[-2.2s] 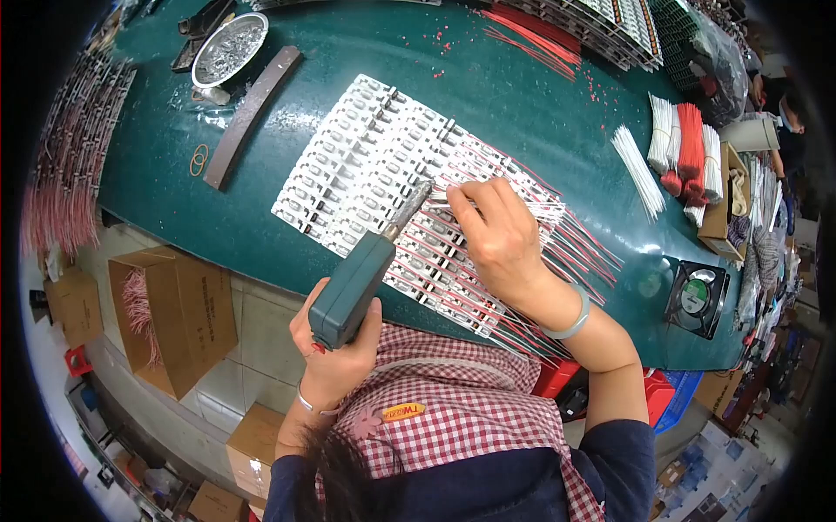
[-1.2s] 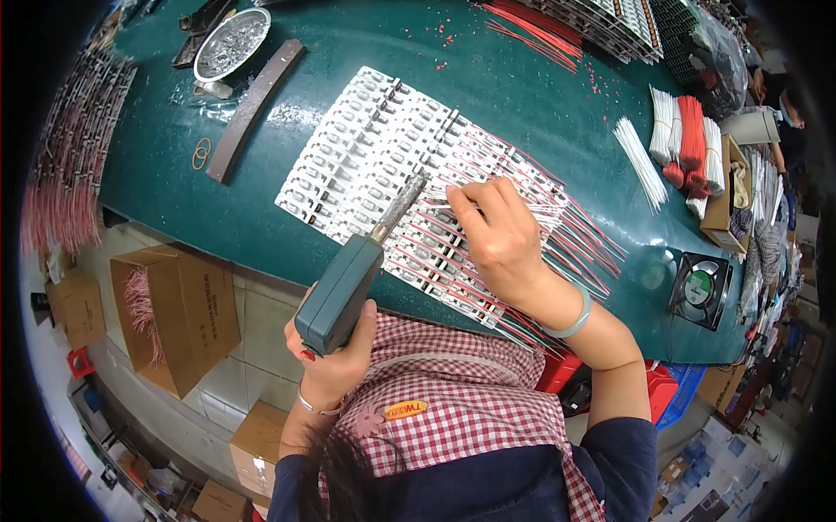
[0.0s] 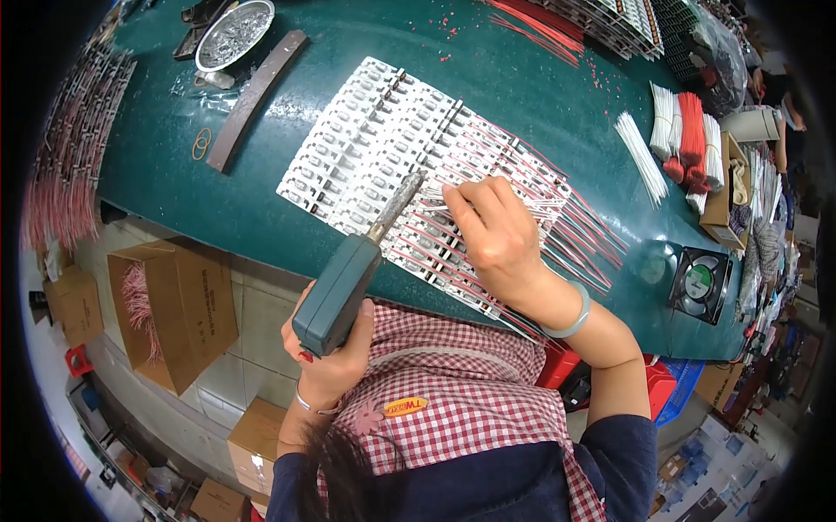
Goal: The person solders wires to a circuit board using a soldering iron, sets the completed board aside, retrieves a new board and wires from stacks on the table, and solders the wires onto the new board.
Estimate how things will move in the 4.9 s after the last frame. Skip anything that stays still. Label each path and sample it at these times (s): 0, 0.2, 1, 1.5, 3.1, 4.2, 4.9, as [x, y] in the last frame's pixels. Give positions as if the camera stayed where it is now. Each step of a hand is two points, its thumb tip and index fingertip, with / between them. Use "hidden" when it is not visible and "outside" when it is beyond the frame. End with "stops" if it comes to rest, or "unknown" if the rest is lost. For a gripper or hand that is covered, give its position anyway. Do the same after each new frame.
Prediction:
green soldering gun: [344, 286] [346, 286] [339, 297] [343, 298] [341, 307] [332, 317] [329, 325]
small bunch of white wires: [486, 202] [485, 202] [484, 203] hidden [472, 225] [465, 238] [465, 237]
left hand: [363, 306]/[351, 290] [365, 310]/[353, 295] [362, 314]/[351, 301] [361, 319]/[350, 308] [357, 328]/[348, 318] [352, 335]/[342, 326] [349, 339]/[339, 331]

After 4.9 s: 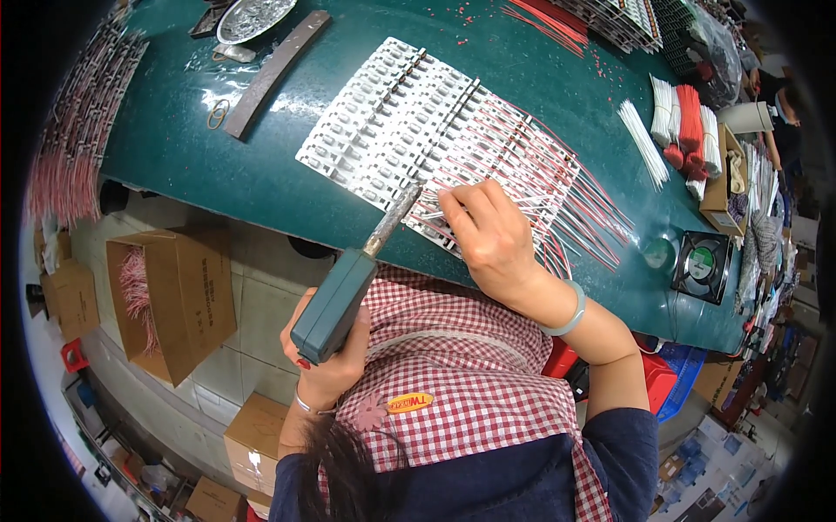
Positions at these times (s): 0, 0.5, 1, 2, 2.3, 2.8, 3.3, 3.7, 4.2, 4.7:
green soldering gun: [340, 296] [337, 299] [344, 302] [332, 315] [334, 314] [329, 319] [325, 323] [334, 322] [343, 319] [322, 323]
small bunch of white wires: [481, 206] [478, 214] [475, 216] [469, 224] [468, 226] [468, 227] [463, 237] [465, 237] [469, 238] [473, 238]
left hand: [360, 312]/[350, 303] [356, 318]/[344, 304] [358, 320]/[348, 311] [352, 333]/[342, 318] [354, 333]/[343, 319] [353, 334]/[342, 321] [351, 336]/[338, 320] [353, 338]/[345, 325] [360, 336]/[351, 325] [353, 337]/[340, 323]
right hand: [458, 222]/[446, 193] [457, 229]/[442, 203] [453, 234]/[440, 204] [448, 239]/[433, 211] [447, 239]/[435, 212] [448, 241]/[436, 214] [450, 249]/[430, 223] [448, 249]/[436, 221] [450, 249]/[443, 222] [454, 249]/[448, 223]

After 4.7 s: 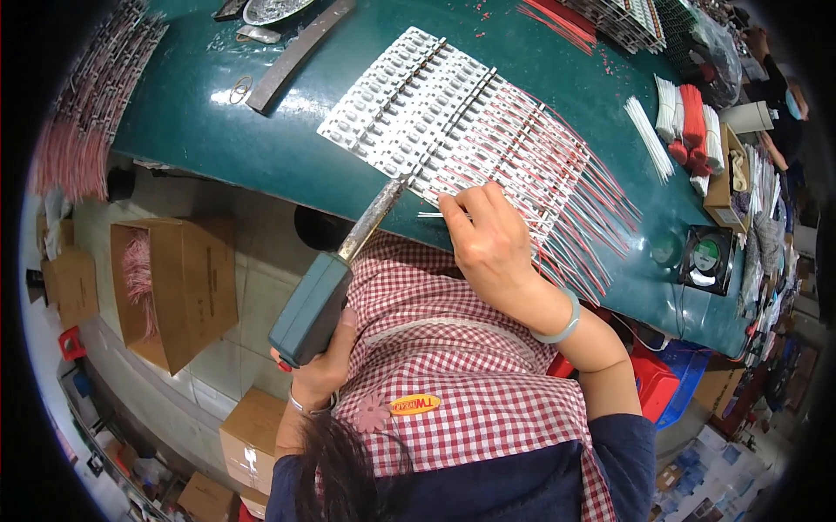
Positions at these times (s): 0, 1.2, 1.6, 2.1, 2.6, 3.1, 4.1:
green soldering gun: [317, 300] hidden [130, 236] [195, 154] [221, 146] [230, 145] [221, 157]
white circuit board panel: [449, 142] [466, 146] [457, 145] [472, 157] stops
right hand: [456, 225]/[451, 199] [488, 146]/[482, 116] [434, 197]/[418, 159] [481, 117]/[475, 79] [534, 32]/[536, 30] [537, 27]/[537, 25] [536, 25]/[534, 24]

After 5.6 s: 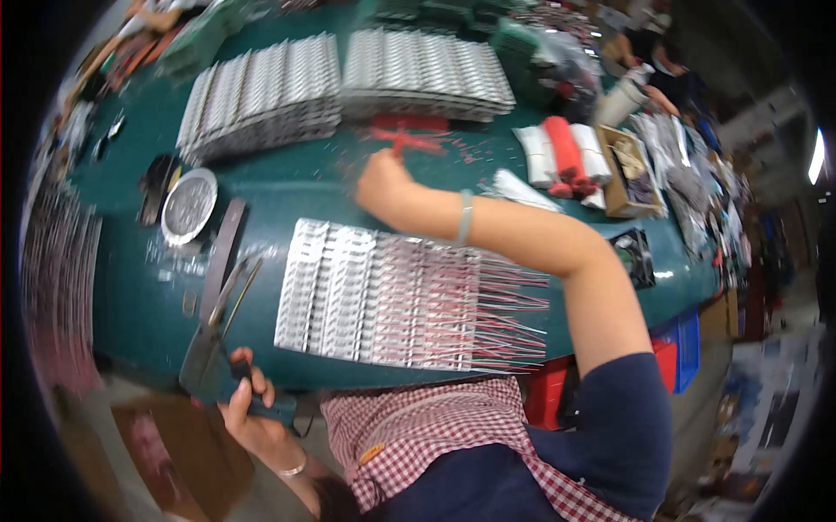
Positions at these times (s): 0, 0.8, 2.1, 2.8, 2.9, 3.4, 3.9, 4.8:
green soldering gun: [208, 364] [272, 320] [292, 315] [296, 323] [298, 323] [305, 321] [288, 328] [302, 332]
small bunch of red wires: [381, 163] [385, 227] [383, 229] [381, 234] [381, 234] [380, 235] [380, 234] [377, 246]
left hand: [242, 385]/[232, 351] [302, 338]/[285, 320] [318, 329]/[303, 315] [320, 340]/[303, 323] [322, 338]/[307, 325] [324, 334]/[315, 331] [317, 340]/[305, 335] [322, 345]/[314, 345]
right hand: [384, 199]/[384, 195] [362, 237]/[349, 232] [365, 244]/[350, 235] [364, 250]/[348, 238] [363, 251]/[348, 239] [363, 252]/[347, 240] [361, 252]/[347, 240] [360, 262]/[344, 249]

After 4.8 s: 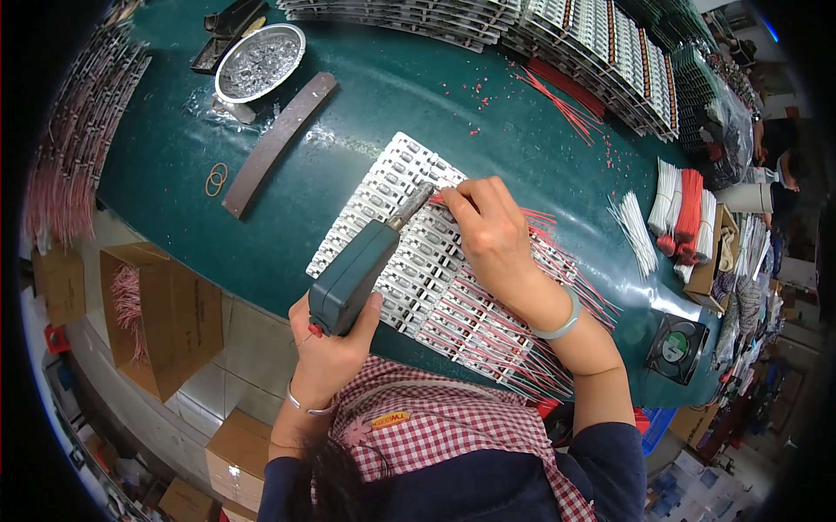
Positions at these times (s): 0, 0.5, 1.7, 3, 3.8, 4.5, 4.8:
green soldering gun: [358, 271] [337, 276] [343, 283] [326, 295] [337, 292] [323, 302] [330, 303]
small bunch of red wires: [492, 211] [491, 210] [483, 218] [477, 231] [475, 228] [471, 236] [469, 236]
left hand: [376, 297]/[366, 292] [363, 302]/[350, 289] [364, 310]/[352, 291] [350, 318]/[338, 308] [354, 317]/[346, 311] [348, 323]/[336, 313] [350, 326]/[340, 318]
right hand: [462, 218]/[452, 195] [460, 217]/[452, 194] [453, 219]/[437, 201] [453, 232]/[440, 215] [448, 233]/[438, 212] [440, 243]/[433, 222] [446, 241]/[426, 221]

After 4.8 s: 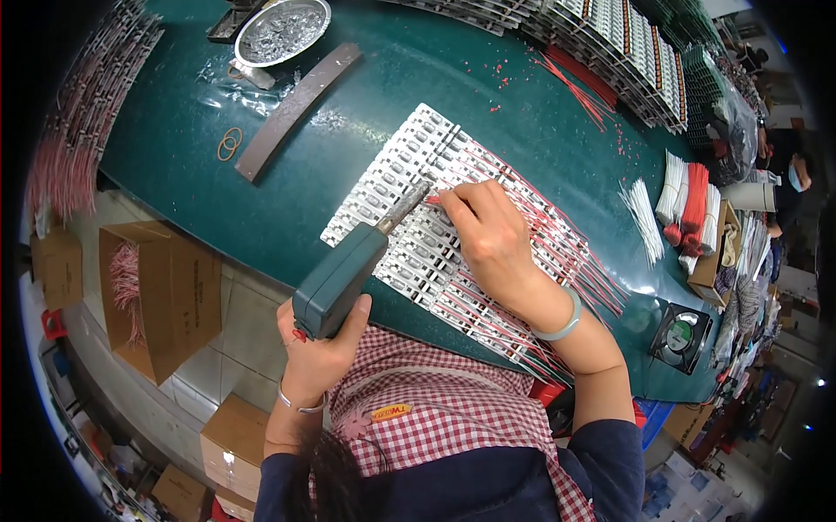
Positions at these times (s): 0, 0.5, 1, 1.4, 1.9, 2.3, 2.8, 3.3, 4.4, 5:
green soldering gun: [345, 274] [346, 275] [351, 273] [301, 268] [207, 227] [320, 286] [342, 289] [334, 289] [336, 297] [313, 303]
small bunch of red wires: [489, 211] [488, 212] [487, 212] [488, 212] [486, 211] [483, 219] [484, 219] [484, 220] [478, 227] [478, 229]
left hand: [364, 298]/[354, 289] [363, 299]/[354, 292] [369, 299]/[360, 292] [333, 291]/[319, 280] [259, 244]/[232, 212] [342, 312]/[328, 282] [362, 313]/[350, 293] [357, 315]/[346, 302] [355, 316]/[346, 310] [341, 322]/[331, 303]
right hand: [464, 216]/[446, 194] [462, 216]/[446, 195] [458, 218]/[451, 199] [454, 217]/[448, 200] [454, 217]/[449, 196] [449, 224]/[446, 210] [449, 226]/[446, 209] [452, 227]/[447, 207] [449, 238]/[439, 217] [457, 235]/[435, 215]

